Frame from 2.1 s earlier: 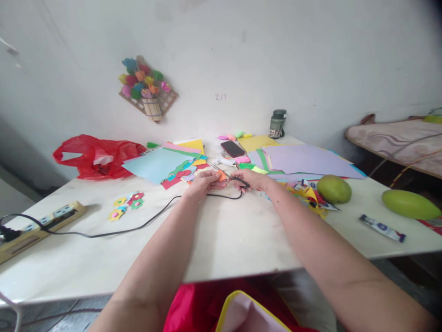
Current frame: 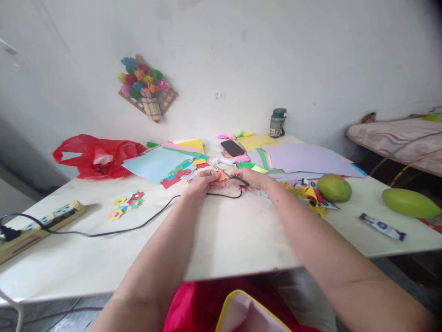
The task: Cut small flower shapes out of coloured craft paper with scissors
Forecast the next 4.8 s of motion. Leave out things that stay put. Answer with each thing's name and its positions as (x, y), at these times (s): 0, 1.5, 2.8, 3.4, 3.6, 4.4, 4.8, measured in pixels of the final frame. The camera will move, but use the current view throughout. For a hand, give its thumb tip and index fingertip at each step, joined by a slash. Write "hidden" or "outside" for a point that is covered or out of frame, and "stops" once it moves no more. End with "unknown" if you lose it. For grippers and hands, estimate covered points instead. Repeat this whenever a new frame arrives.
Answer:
black-handled scissors: (231, 176) (233, 174) (233, 165) (232, 166) (232, 166) (233, 172) (232, 173)
right hand: (230, 184)/(233, 185) (234, 180)/(238, 183) (228, 176)/(229, 167) (227, 176)/(227, 166) (227, 176)/(227, 166) (230, 178)/(237, 181) (229, 179)/(236, 183)

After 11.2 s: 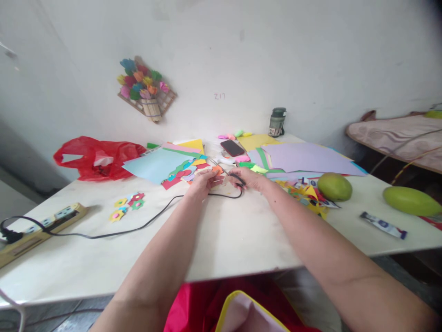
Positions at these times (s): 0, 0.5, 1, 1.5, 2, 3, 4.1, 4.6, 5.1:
black-handled scissors: (228, 173) (228, 174) (228, 174) (228, 173) (235, 164) (231, 167) (230, 175) stops
right hand: (223, 180)/(231, 182) (223, 179)/(230, 181) (224, 180)/(230, 181) (224, 180)/(230, 181) (228, 176)/(232, 169) (230, 179)/(230, 174) (228, 184)/(233, 183) stops

